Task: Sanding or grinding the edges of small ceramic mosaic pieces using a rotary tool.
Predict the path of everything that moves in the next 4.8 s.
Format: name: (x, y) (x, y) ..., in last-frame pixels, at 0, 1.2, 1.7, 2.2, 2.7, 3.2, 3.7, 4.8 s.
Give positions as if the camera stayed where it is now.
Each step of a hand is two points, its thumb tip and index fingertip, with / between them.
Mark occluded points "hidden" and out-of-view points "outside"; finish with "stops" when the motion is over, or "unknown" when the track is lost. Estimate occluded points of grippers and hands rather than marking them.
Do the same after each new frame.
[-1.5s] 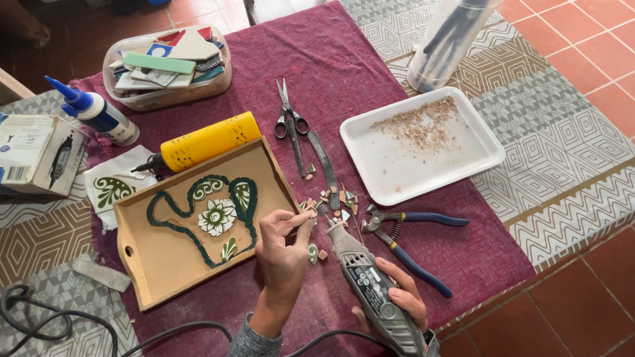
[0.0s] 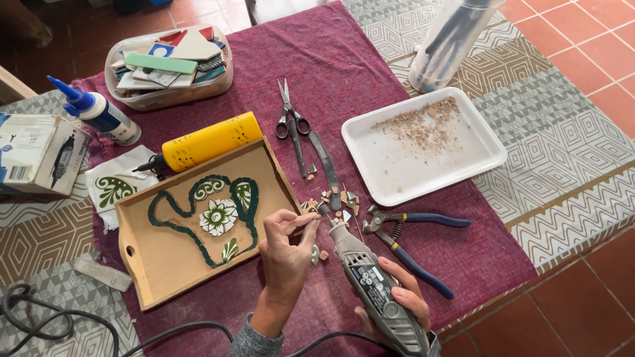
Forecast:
left hand: (319, 222)/(293, 216) (316, 223)/(293, 220) (316, 221)/(297, 210) (321, 222)/(304, 201) (318, 222)/(304, 206) (319, 222)/(302, 207) (319, 223)/(304, 203) (318, 222)/(299, 208)

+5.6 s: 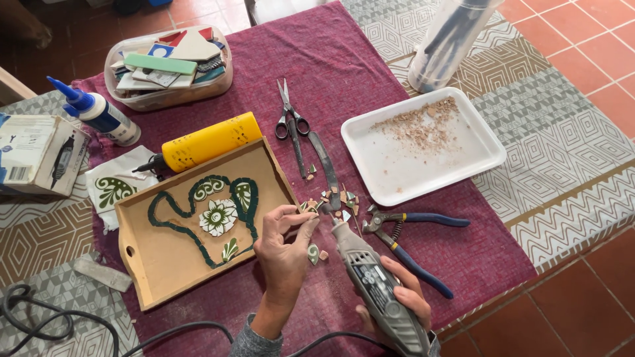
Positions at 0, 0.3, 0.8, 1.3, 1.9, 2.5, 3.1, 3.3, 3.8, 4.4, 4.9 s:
left hand: (317, 222)/(296, 209) (316, 222)/(307, 202) (319, 224)/(313, 212) stops

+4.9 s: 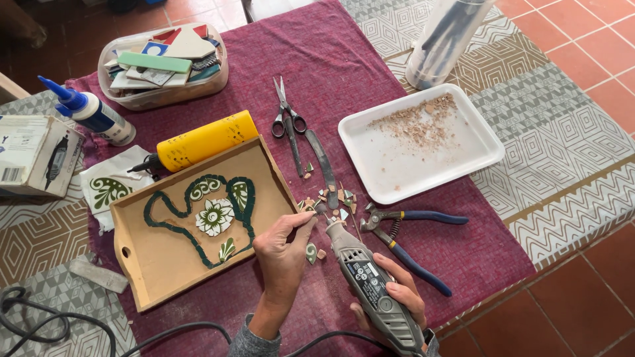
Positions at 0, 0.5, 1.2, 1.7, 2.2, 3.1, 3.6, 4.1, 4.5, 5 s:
grey rotary tool: (372, 288) (372, 287) (372, 287) (372, 287) (381, 284) (375, 285) (376, 286) (386, 279) (385, 286) (384, 288)
right hand: (352, 308)/(391, 289) (351, 307)/(391, 288) (351, 307)/(391, 287) (351, 307)/(391, 286) (357, 303)/(397, 285) (353, 306)/(392, 285) (355, 305)/(394, 285) (365, 299)/(403, 277) (364, 309)/(407, 288) (362, 310)/(404, 289)

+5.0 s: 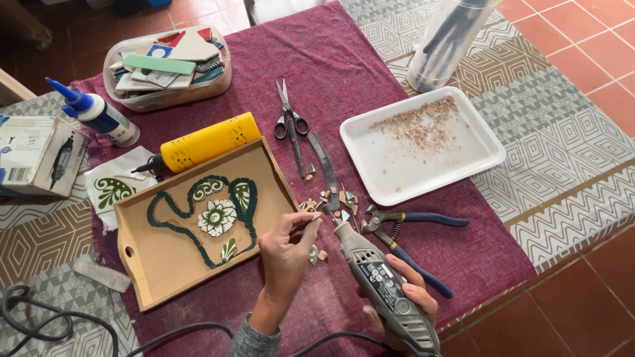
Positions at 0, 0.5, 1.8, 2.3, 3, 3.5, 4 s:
grey rotary tool: (385, 289) (382, 291) (377, 291) (390, 284) (414, 271) (421, 252) (406, 251)
small green and white ceramic piece: (317, 216) (314, 215) (315, 215) (318, 221) hidden hidden (285, 258)
left hand: (320, 223)/(316, 215) (316, 222)/(300, 212) (319, 223)/(300, 215) (324, 229)/(310, 203) (321, 254)/(316, 245) (306, 215)/(306, 212) (283, 228)/(279, 220)
right hand: (363, 311)/(405, 290) (359, 313)/(399, 291) (355, 316)/(399, 297) (368, 303)/(409, 285) (407, 305)/(446, 262) (441, 276)/(446, 233) (404, 261)/(417, 229)

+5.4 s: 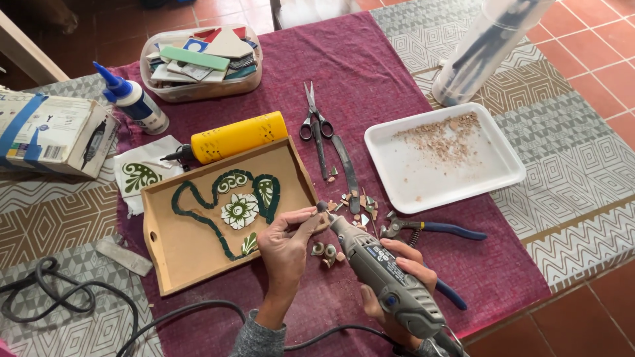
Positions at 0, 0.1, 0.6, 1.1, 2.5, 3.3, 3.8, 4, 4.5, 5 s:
right hand: (362, 289)/(401, 261) (358, 294)/(400, 264) (364, 293)/(405, 264) (363, 299)/(402, 270) (364, 302)/(402, 270) (361, 300)/(406, 272) (365, 299)/(408, 270) (359, 302)/(403, 275) (359, 302)/(402, 274) (366, 295)/(407, 265)

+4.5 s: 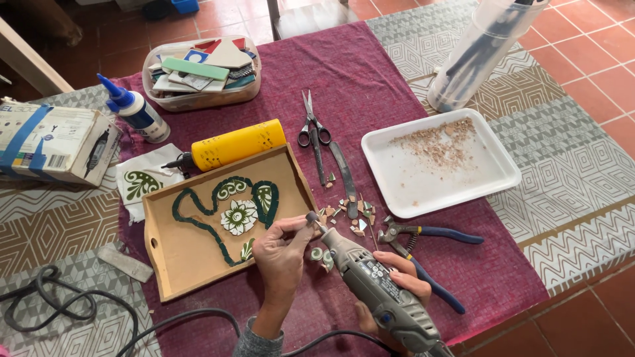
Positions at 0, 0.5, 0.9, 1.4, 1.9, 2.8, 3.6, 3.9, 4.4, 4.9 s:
left hand: (311, 228)/(306, 223) (311, 227)/(306, 224) (310, 225)/(303, 216) (311, 223)/(308, 217) (312, 226)/(289, 216) (314, 225)/(291, 215) (314, 226)/(289, 217) (314, 226)/(290, 218) (313, 227)/(289, 223) (314, 228)/(289, 225)

